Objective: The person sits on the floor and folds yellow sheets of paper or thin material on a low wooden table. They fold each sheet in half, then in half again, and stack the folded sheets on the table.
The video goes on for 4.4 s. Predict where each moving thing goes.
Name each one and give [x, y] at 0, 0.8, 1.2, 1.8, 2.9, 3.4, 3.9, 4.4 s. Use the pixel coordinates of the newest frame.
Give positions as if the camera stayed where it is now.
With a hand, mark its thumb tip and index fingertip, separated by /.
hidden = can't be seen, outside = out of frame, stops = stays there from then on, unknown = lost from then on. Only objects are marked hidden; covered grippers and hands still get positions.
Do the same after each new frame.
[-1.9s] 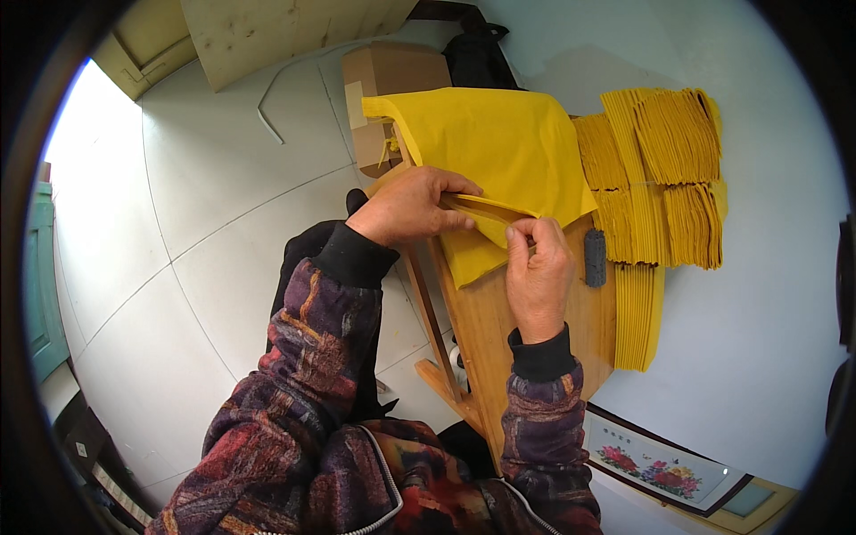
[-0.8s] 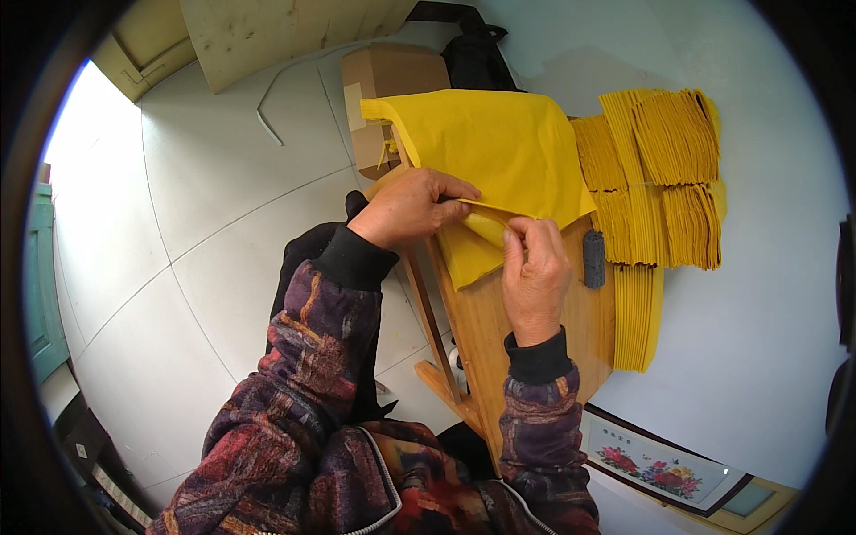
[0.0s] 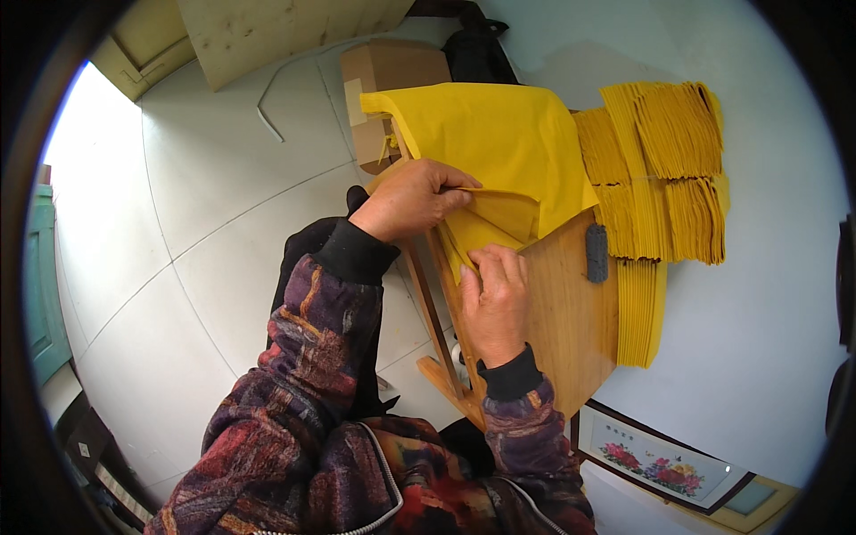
right hand: [463, 270]/[474, 254] [484, 251]/[488, 255] [490, 246]/[497, 251] [496, 239]/[508, 242] [500, 249]/[499, 241] [518, 218]/[523, 215] [578, 273]/[587, 265] [587, 271]/[595, 274]

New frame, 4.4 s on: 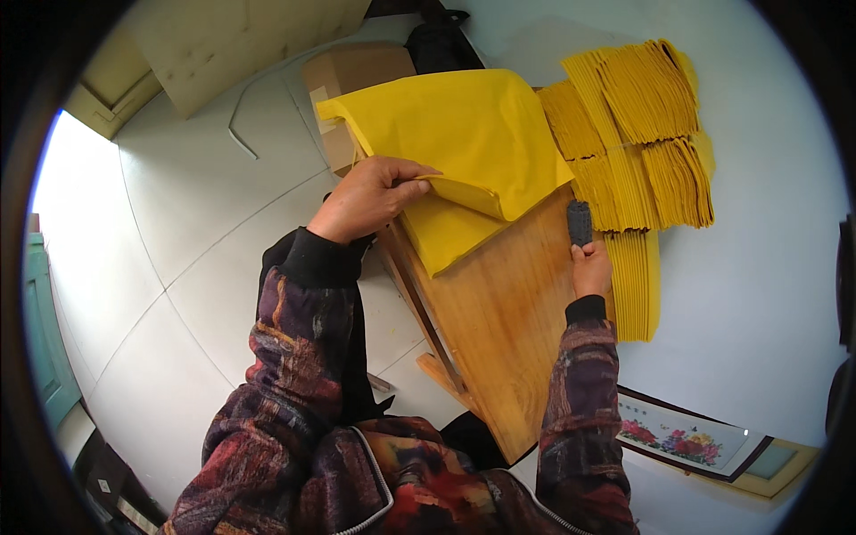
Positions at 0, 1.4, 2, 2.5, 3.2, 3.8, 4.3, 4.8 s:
right hand: [574, 249]/[582, 252] [454, 241]/[458, 238] [460, 238]/[462, 238] [477, 212]/[482, 204] [474, 257]/[463, 241] [476, 246]/[476, 232] [473, 250]/[483, 225] [474, 252]/[473, 240]

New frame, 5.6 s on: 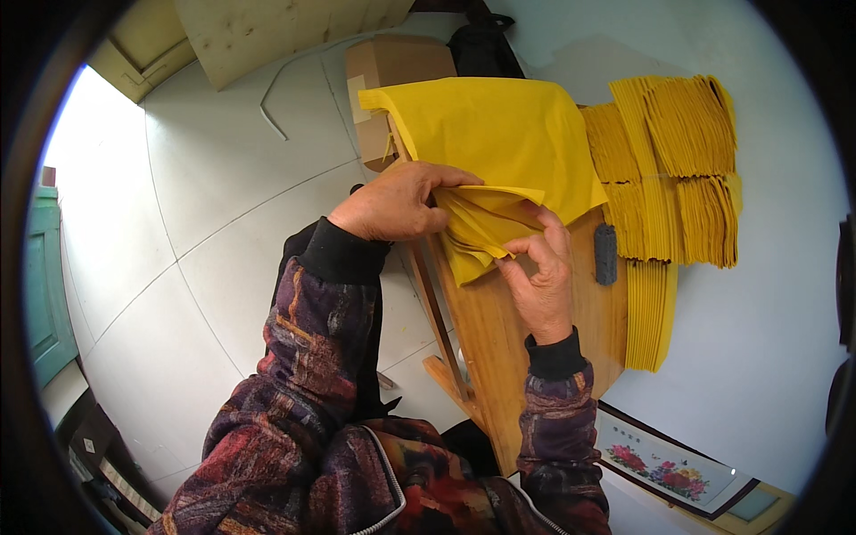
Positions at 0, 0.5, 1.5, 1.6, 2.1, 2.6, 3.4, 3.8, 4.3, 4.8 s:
left hand: [443, 217]/[474, 188] [467, 193]/[467, 184] [451, 218]/[472, 189] [449, 217]/[474, 188] [467, 192]/[470, 185] [462, 194]/[473, 187] [452, 223]/[474, 188] [453, 212]/[474, 188] [447, 214]/[470, 194] [453, 206]/[468, 196]
right hand: [502, 259]/[511, 252] [508, 259]/[528, 236] [502, 257]/[511, 250] [502, 258]/[512, 250] [507, 263]/[515, 246] [504, 263]/[507, 255] [503, 260]/[514, 254] [502, 261]/[514, 252] [511, 283]/[532, 260] [503, 239]/[520, 208]

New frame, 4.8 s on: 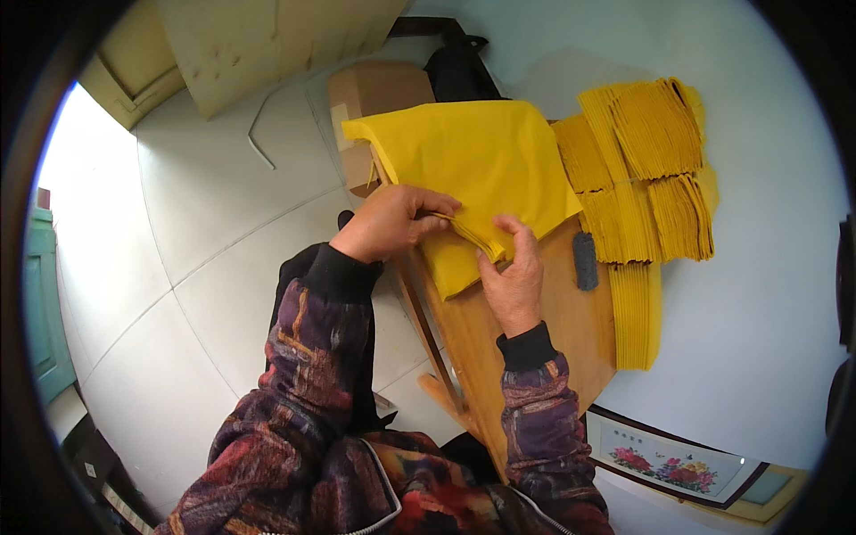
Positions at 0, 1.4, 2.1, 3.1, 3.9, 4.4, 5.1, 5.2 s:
bunch of yellow paper sheets: [471, 169] [530, 370] [531, 380] [525, 375] [526, 372] [531, 374] [542, 382] [539, 379]
dark gray sponge block: [584, 261] [584, 261] [584, 261] [575, 251] [569, 238] [586, 248] stops
left hand: [435, 226]/[448, 216] [445, 332]/[456, 313] [451, 361]/[451, 343] [550, 250]/[571, 233] [545, 228]/[565, 224] [528, 324]/[552, 309] [442, 394]/[483, 374] [444, 391]/[481, 372]
right hand: [484, 255]/[497, 224] [514, 444]/[516, 443] [517, 449]/[527, 448] [515, 448]/[521, 448] [515, 450]/[521, 448] [518, 449]/[524, 446] [531, 457]/[539, 451] [523, 447]/[534, 441]

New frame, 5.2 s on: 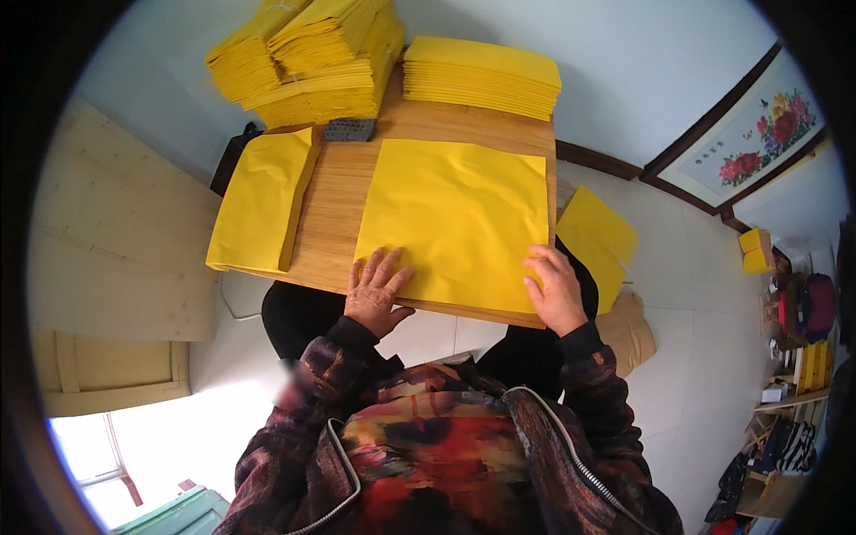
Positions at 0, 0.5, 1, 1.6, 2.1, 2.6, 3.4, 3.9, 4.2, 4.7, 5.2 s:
bunch of yellow paper sheets: [455, 221] [455, 220] [453, 227] [453, 228] [448, 237] [450, 236] [450, 239] [449, 254] [440, 259] [441, 260] [440, 267]
left hand: [409, 311]/[410, 271] [421, 316]/[425, 276] [404, 307]/[413, 292] [428, 315]/[426, 279] [428, 320]/[417, 291] [430, 308]/[419, 287] [415, 297]/[416, 273] [419, 293]/[418, 272] [417, 302]/[424, 282] [416, 293]/[419, 275] [416, 278]/[418, 264]
right hand: [531, 281]/[532, 266] [483, 314]/[486, 288] [483, 315]/[480, 305] [487, 298]/[488, 295] [454, 318]/[471, 298] [462, 308]/[477, 290] [471, 301]/[476, 280] [467, 308]/[468, 288] [474, 302]/[481, 274] [479, 295]/[485, 280] [474, 314]/[472, 289]

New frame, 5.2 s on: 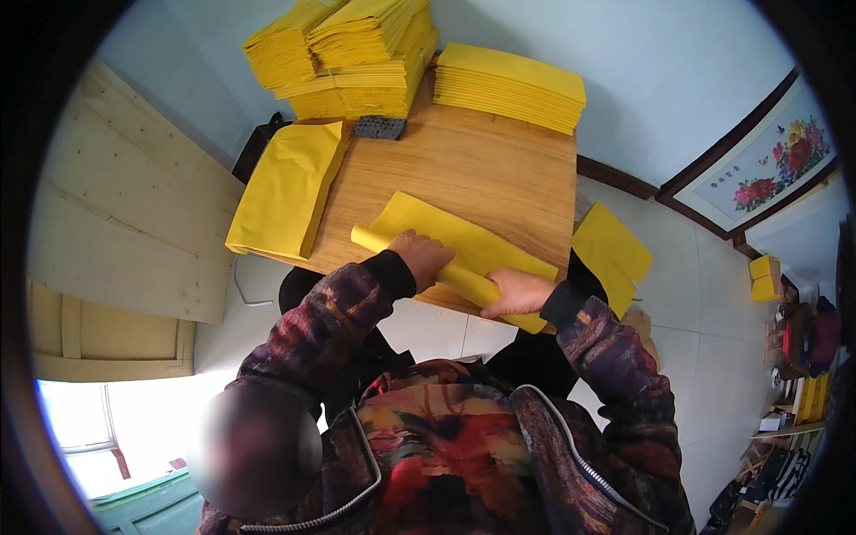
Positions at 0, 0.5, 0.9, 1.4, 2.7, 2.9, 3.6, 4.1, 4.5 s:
bunch of yellow paper sheets: [457, 267] [458, 270] [444, 272] [436, 278] [430, 275] [433, 271] [422, 254] [410, 259] [400, 261]
left hand: [433, 276]/[437, 263] [441, 275]/[442, 261] [430, 278]/[439, 260] [428, 291]/[434, 272] [400, 276]/[402, 266] [400, 271]/[403, 262] [426, 284]/[433, 256] [424, 287]/[436, 262] [420, 291]/[433, 270]
right hand: [487, 316]/[487, 292] [486, 316]/[490, 303] [478, 323]/[480, 305] [474, 324]/[474, 297] [491, 311]/[498, 285] [490, 306]/[495, 283] [461, 325]/[462, 308] [457, 336]/[459, 313] [455, 339]/[458, 305]

